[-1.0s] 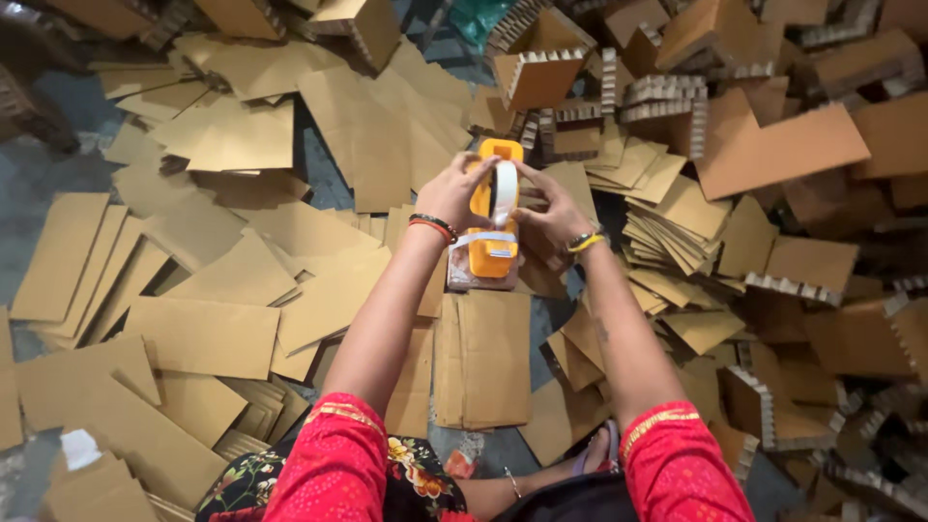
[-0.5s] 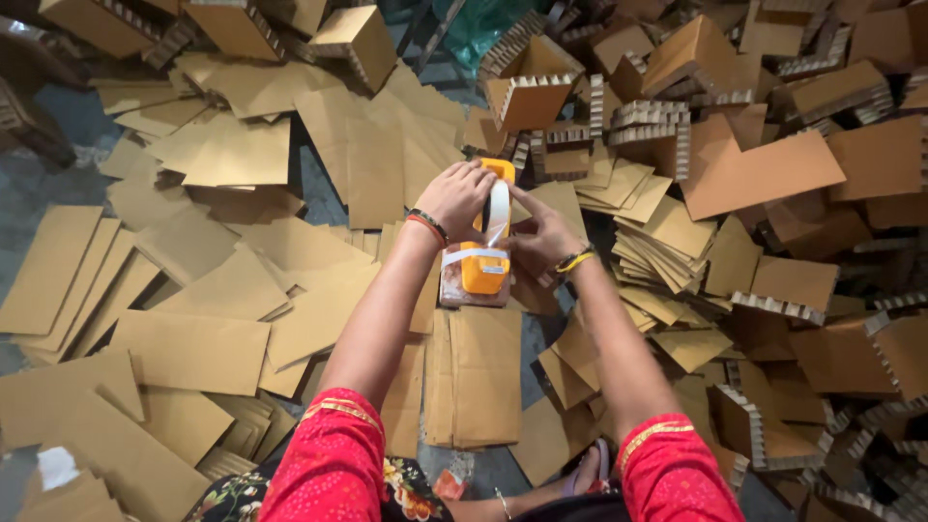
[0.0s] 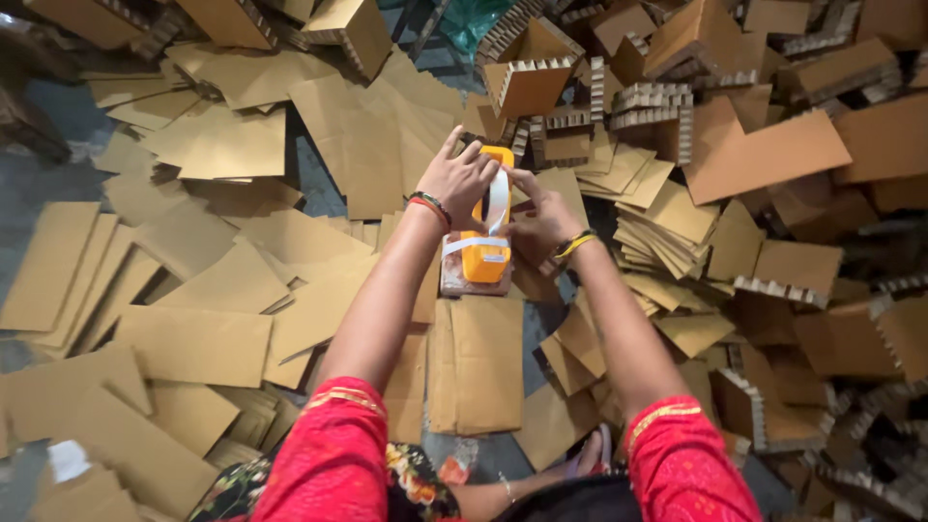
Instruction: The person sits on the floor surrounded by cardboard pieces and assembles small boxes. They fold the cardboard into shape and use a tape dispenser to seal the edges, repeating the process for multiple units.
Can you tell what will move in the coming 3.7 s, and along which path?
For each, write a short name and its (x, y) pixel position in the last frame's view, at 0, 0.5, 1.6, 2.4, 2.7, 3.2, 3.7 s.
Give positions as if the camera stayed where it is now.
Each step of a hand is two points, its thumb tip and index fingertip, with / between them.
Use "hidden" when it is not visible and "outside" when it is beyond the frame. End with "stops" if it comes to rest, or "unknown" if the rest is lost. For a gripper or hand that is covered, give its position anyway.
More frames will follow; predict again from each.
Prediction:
white tape roll: (497, 196) (511, 218) stops
folded honeycomb cardboard piece: (535, 252) (564, 300) (485, 375) (476, 409) (475, 411) (494, 399) (489, 377)
flat tan cardboard sheet: hidden hidden (611, 353) (611, 353) (611, 353) (571, 334) (507, 437)
left hand: (478, 232)/(488, 164) (461, 339)/(451, 327) (443, 331)/(436, 282) (460, 310)/(449, 295) (474, 388)/(460, 355) (464, 365)/(478, 347) (467, 369)/(492, 342)
right hand: (506, 232)/(507, 166) (557, 325)/(564, 308) (511, 354)/(497, 350) (503, 374)/(493, 335) (496, 377)/(492, 326) (631, 331)/(623, 304) (529, 416)/(530, 371)

